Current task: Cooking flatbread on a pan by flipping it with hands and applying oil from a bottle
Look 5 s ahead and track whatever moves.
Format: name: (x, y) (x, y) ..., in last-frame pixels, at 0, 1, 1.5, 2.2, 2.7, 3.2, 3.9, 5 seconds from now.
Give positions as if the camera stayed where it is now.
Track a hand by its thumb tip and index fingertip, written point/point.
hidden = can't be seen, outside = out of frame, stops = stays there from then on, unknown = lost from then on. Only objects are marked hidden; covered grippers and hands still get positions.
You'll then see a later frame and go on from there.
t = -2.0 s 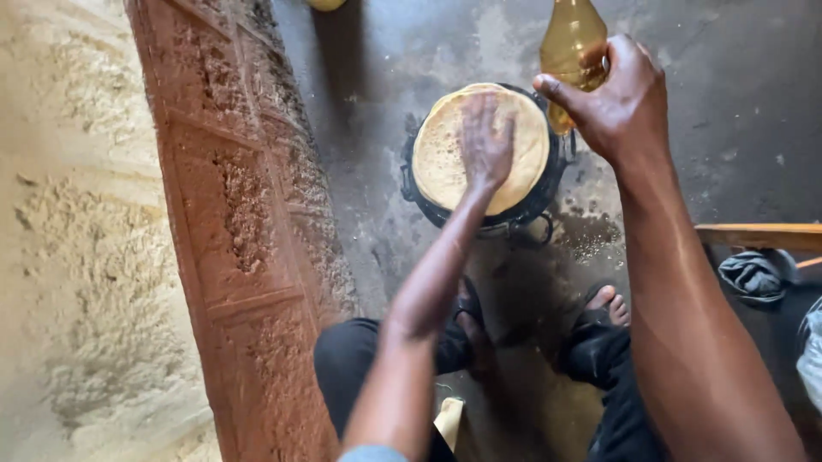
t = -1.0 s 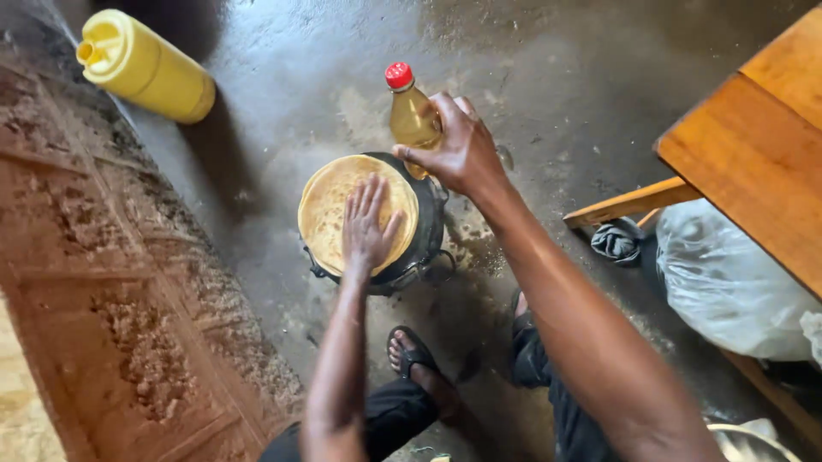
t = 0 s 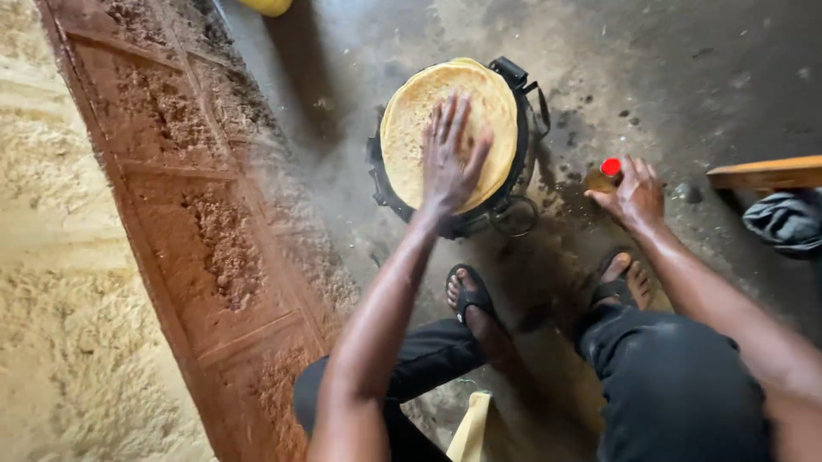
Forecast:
oil bottle with red cap: (604, 180) (589, 195) stops
stack of browned flatbreads: (450, 137) (431, 161) (432, 142) (438, 148) (435, 143) (431, 147) (430, 142) (434, 149)
metal spoon: hidden (582, 11) (529, 65) (519, 71) (523, 65) (515, 70) (517, 71) (521, 77)
left hand: (488, 137)/(467, 96) (499, 161)/(490, 107) (491, 146)/(478, 101) (504, 148)/(495, 98) (488, 151)/(468, 109) (488, 120)/(464, 92) (492, 131)/(463, 88) (476, 170)/(467, 122)
right hand: (586, 194)/(623, 152) outside/(529, 29) (528, 3)/(522, 51) (516, 9)/(513, 59) (517, 2)/(518, 52) (511, 11)/(508, 55) (512, 15)/(511, 60) (517, 24)/(515, 66)

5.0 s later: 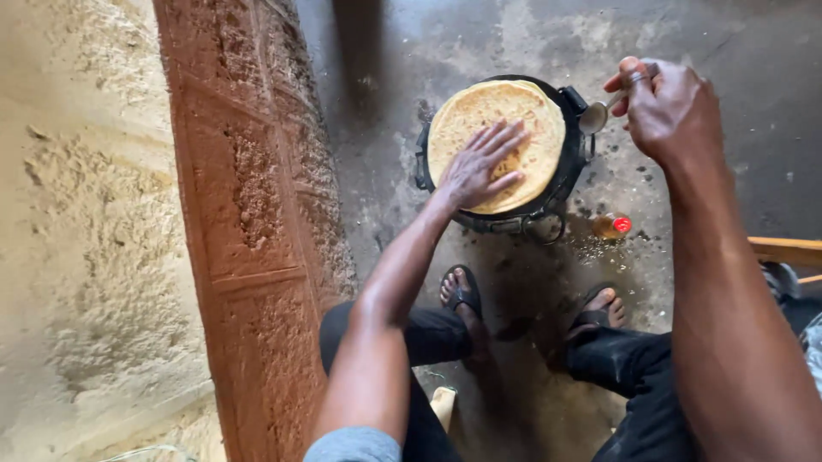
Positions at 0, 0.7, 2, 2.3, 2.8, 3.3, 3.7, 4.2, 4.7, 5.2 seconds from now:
stack of browned flatbreads: (496, 146) (492, 147) (492, 147) (492, 147) (492, 144) (489, 131) (731, 208) outside outside outside
metal spoon: (610, 104) (604, 131) (597, 93) (599, 101) (595, 130) (717, 202) outside outside outside outside
left hand: (523, 176)/(529, 132) (472, 107)/(478, 104) (534, 158)/(521, 127) (530, 154)/(522, 129) (502, 125)/(502, 104) (522, 103)/(517, 81) outside outside outside/(821, 187) outside
right hand: (626, 59)/(607, 94) (636, 93)/(612, 119) (621, 61)/(600, 84) (614, 80)/(599, 93) (624, 100)/(597, 121) (436, 183)/(451, 186) (661, 269)/(666, 270) outside outside outside

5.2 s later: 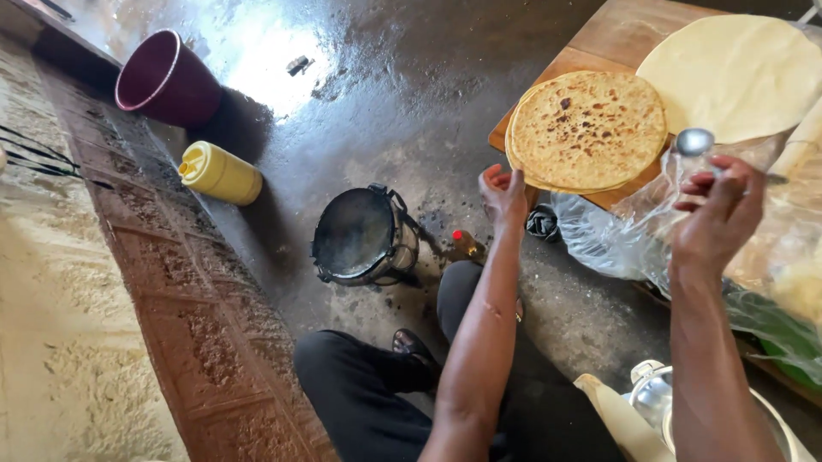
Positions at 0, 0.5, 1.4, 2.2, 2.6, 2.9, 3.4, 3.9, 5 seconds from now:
stack of browned flatbreads: (587, 131) (587, 131) (587, 131) (587, 131) (592, 124) (589, 128) (587, 130) (566, 133) (566, 133)
metal spoon: (719, 159) (603, 208) (625, 200) (608, 200) (679, 177) (680, 183) (684, 182) (687, 184) (617, 155)
left hand: (517, 168)/(499, 169) (522, 176)/(520, 170) (538, 163)/(528, 172) (516, 162)/(512, 162) (622, 181)/(602, 136) (597, 173)/(613, 154) (574, 179)/(596, 159) (568, 166)/(555, 151) (523, 175)/(499, 176)
right hand: (735, 176)/(714, 161) (658, 201)/(627, 203) (685, 190)/(651, 197) (661, 201)/(634, 200) (716, 187)/(693, 182) (707, 195)/(688, 186) (712, 194)/(690, 186) (711, 194)/(692, 186) (670, 167)/(673, 172)

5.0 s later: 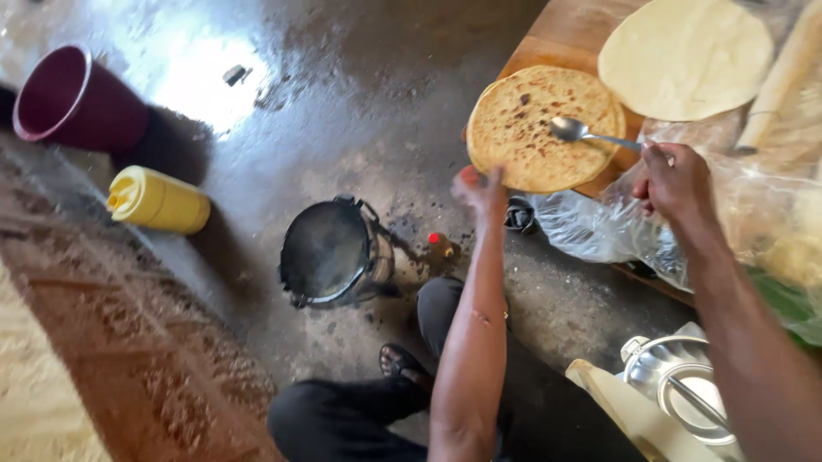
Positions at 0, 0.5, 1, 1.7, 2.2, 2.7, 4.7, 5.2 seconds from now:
metal spoon: (601, 137) (611, 136) (611, 136) (611, 136) (611, 136) (611, 136) hidden (386, 130)
pale round of rolled dough: (686, 59) (686, 59) (686, 61) (615, 116) (504, 261) (462, 377) (333, 359) (400, 318)
left hand: (499, 166)/(473, 169) (501, 123)/(484, 120) (586, 105)/(589, 91) (602, 153)/(608, 149) (494, 176)/(483, 159) (431, 300)/(434, 280) (312, 304)/(334, 309) (408, 283)/(407, 295)
right hand: (647, 145)/(648, 150) (748, 19)/(784, 19) (728, 19)/(736, 9) (656, 303)/(653, 302) (631, 288)/(629, 288) (621, 272)/(622, 274) unknown

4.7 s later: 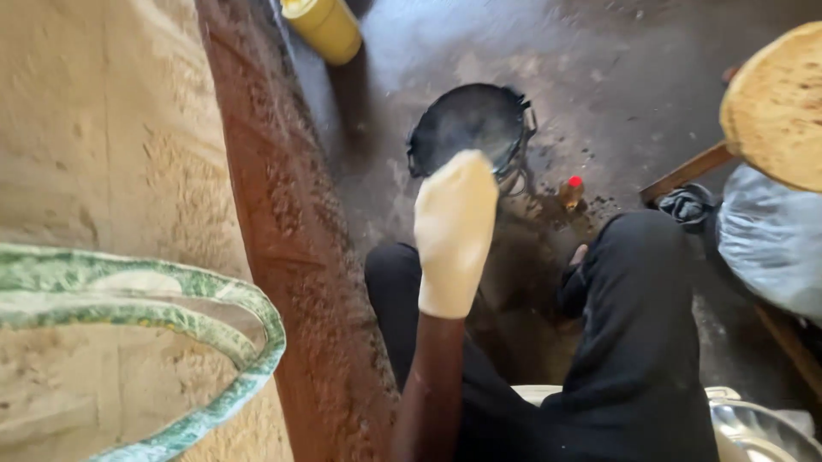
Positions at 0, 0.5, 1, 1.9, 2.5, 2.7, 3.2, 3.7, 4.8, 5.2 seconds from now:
stack of browned flatbreads: (783, 109) (783, 109) (783, 109) (783, 109) (783, 109) (783, 109) (783, 109) (783, 109) outside (707, 99)
metal spoon: hidden (607, 37) (543, 25) (542, 1) (525, 8) (523, 8) outside outside outside (711, 75)
pale round of rolled dough: (455, 231) (510, 237) (433, 123) (470, 135) (467, 130) (468, 131) (468, 124) stops
left hand: (463, 172)/(477, 188) (532, 210)/(523, 220) (438, 95)/(435, 98) (494, 125)/(478, 113) (506, 130)/(494, 104) (510, 133)/(494, 102) (525, 148)/(521, 116) (691, 128)/(683, 97) (764, 90)/(755, 84) (667, 83)/(667, 81)

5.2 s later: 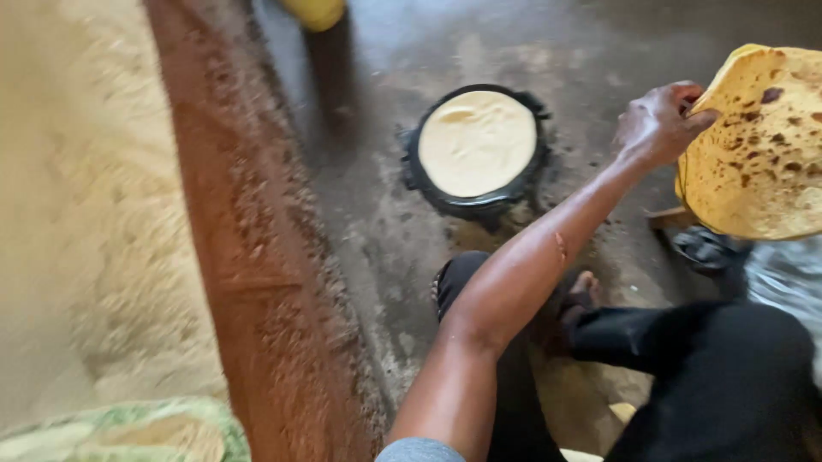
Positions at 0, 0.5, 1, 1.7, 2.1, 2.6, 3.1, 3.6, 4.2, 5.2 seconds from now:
stack of browned flatbreads: (763, 142) (503, 126) (484, 134) (480, 134) (473, 131) (473, 135) (466, 140) (466, 140) (452, 149) (447, 165)
metal spoon: (771, 119) (542, 77) (526, 88) (533, 99) (543, 54) (553, 54) (539, 85) (551, 111) (595, 100) hidden
left hand: (712, 114)/(707, 107) (462, 124)/(459, 122) (440, 129)/(434, 128) (426, 129)/(415, 115) (510, 134)/(498, 98) (510, 140)/(491, 107) (473, 121)/(454, 113) (465, 106)/(476, 118) (469, 131)/(468, 132) (460, 136)/(461, 133)
right hand: (686, 115)/(704, 128) (533, 103)/(562, 115) (517, 106)/(533, 115) (536, 114)/(543, 115) (549, 57)/(542, 52) (568, 22)/(557, 41) (546, 71)/(538, 80) (583, 76)/(561, 99) (628, 74)/(612, 71) (559, 207)/(579, 204)

